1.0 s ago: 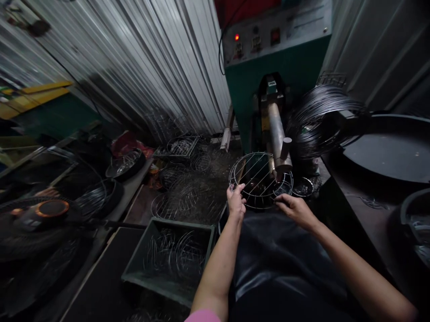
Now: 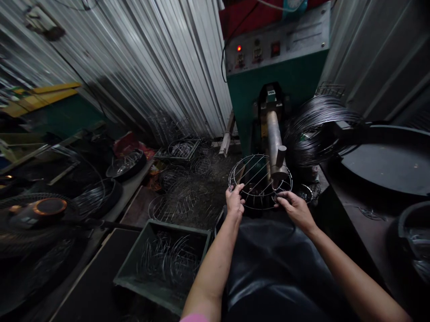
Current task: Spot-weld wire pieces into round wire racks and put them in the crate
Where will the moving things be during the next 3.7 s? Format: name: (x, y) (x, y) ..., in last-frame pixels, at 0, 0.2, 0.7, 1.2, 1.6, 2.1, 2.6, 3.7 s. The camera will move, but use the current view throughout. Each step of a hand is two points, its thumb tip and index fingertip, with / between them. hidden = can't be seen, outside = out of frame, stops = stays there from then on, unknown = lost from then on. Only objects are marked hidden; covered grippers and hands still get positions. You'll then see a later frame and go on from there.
left hand: (243, 184)/(236, 187) (246, 185)/(237, 189) (244, 182)/(237, 187) (239, 180)/(237, 188) (245, 187)/(239, 190) (244, 191)/(237, 195) (242, 188)/(233, 193) (245, 187)/(236, 190)
right hand: (277, 197)/(276, 197) (280, 199)/(279, 199) (279, 196)/(278, 197) (320, 208)/(318, 201) (428, 276)/outside outside (274, 204)/(271, 201) (279, 199)/(277, 198)

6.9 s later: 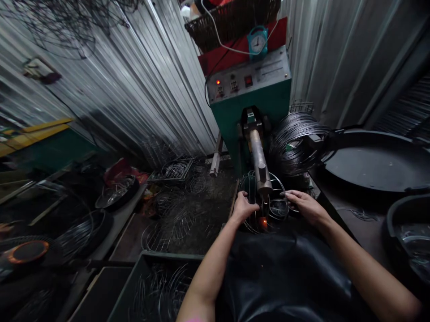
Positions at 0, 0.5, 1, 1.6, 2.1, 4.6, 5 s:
round wire rack: (265, 202) (269, 214) stops
left hand: (258, 207)/(247, 194) (267, 224)/(256, 209) (266, 223)/(252, 213) (270, 222)/(256, 213) (271, 222)/(258, 212) unknown
right hand: (283, 194)/(281, 196) (299, 220)/(296, 217) (286, 217)/(284, 215) (275, 214)/(275, 215) (278, 215)/(279, 217) (272, 208)/(273, 210) (286, 234)/(285, 233)

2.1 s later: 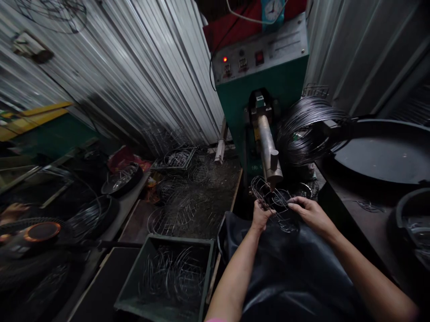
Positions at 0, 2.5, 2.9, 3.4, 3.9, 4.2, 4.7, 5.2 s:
round wire rack: (274, 204) (273, 204) (273, 204) (274, 209) (263, 203) (261, 208) (253, 210) (260, 222)
right hand: (286, 203)/(286, 205) (280, 196)/(280, 198) (293, 222)/(291, 221) (291, 212)/(290, 215) (374, 245)/(375, 240) outside unknown

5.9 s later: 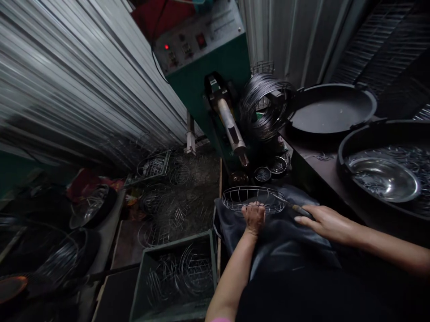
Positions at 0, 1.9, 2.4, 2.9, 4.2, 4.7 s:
round wire rack: (254, 199) (255, 197) (250, 196) (254, 199) hidden (253, 181)
metal file with dark handle: (294, 207) (296, 211) (295, 209) (294, 207) hidden (268, 176)
left hand: (262, 209)/(263, 206) (255, 205)/(253, 198) (257, 207)/(260, 203) (263, 208)/(265, 206) unknown

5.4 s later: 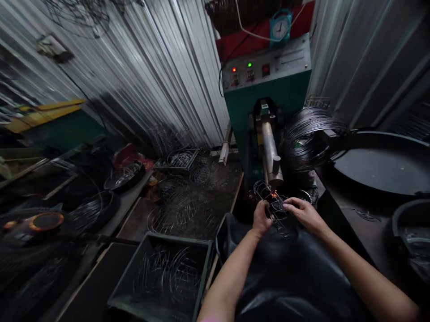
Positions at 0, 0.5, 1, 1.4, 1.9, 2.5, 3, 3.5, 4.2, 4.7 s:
left hand: (270, 217)/(269, 205) (270, 214)/(267, 205) (274, 213)/(266, 204) (273, 213)/(265, 203) (271, 209)/(261, 201) (268, 205)/(260, 201) (268, 203)/(262, 198) (266, 204)/(259, 198) (264, 203)/(264, 204) (268, 216)/(260, 202)
right hand: (282, 204)/(283, 207) (277, 195)/(277, 197) (284, 205)/(285, 207) (288, 210)/(287, 210) (288, 210)/(286, 209) (283, 202)/(280, 203) (287, 205)/(285, 207) (293, 216)/(293, 217) (284, 204)/(285, 209) (290, 217)/(289, 218)

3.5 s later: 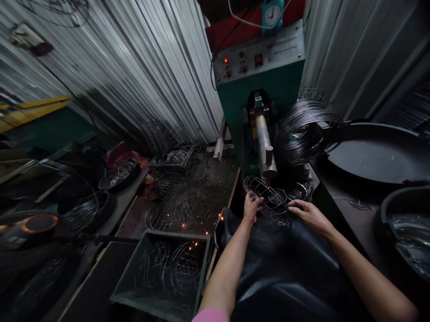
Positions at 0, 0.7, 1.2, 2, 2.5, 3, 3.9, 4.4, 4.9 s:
left hand: (262, 197)/(255, 191) (260, 197)/(260, 197) (264, 208)/(255, 195) (268, 216)/(271, 205) (270, 216)/(268, 204) (263, 210)/(264, 198) (271, 209)/(262, 195) (270, 208)/(261, 194) (267, 205)/(258, 192)
right hand: (287, 207)/(287, 208) (278, 197)/(279, 201) (284, 208)/(284, 210) (280, 199)/(280, 202) (287, 207)/(287, 210) (282, 201)/(281, 203) (281, 200)/(281, 203) (277, 195)/(277, 196) (281, 200)/(283, 203)

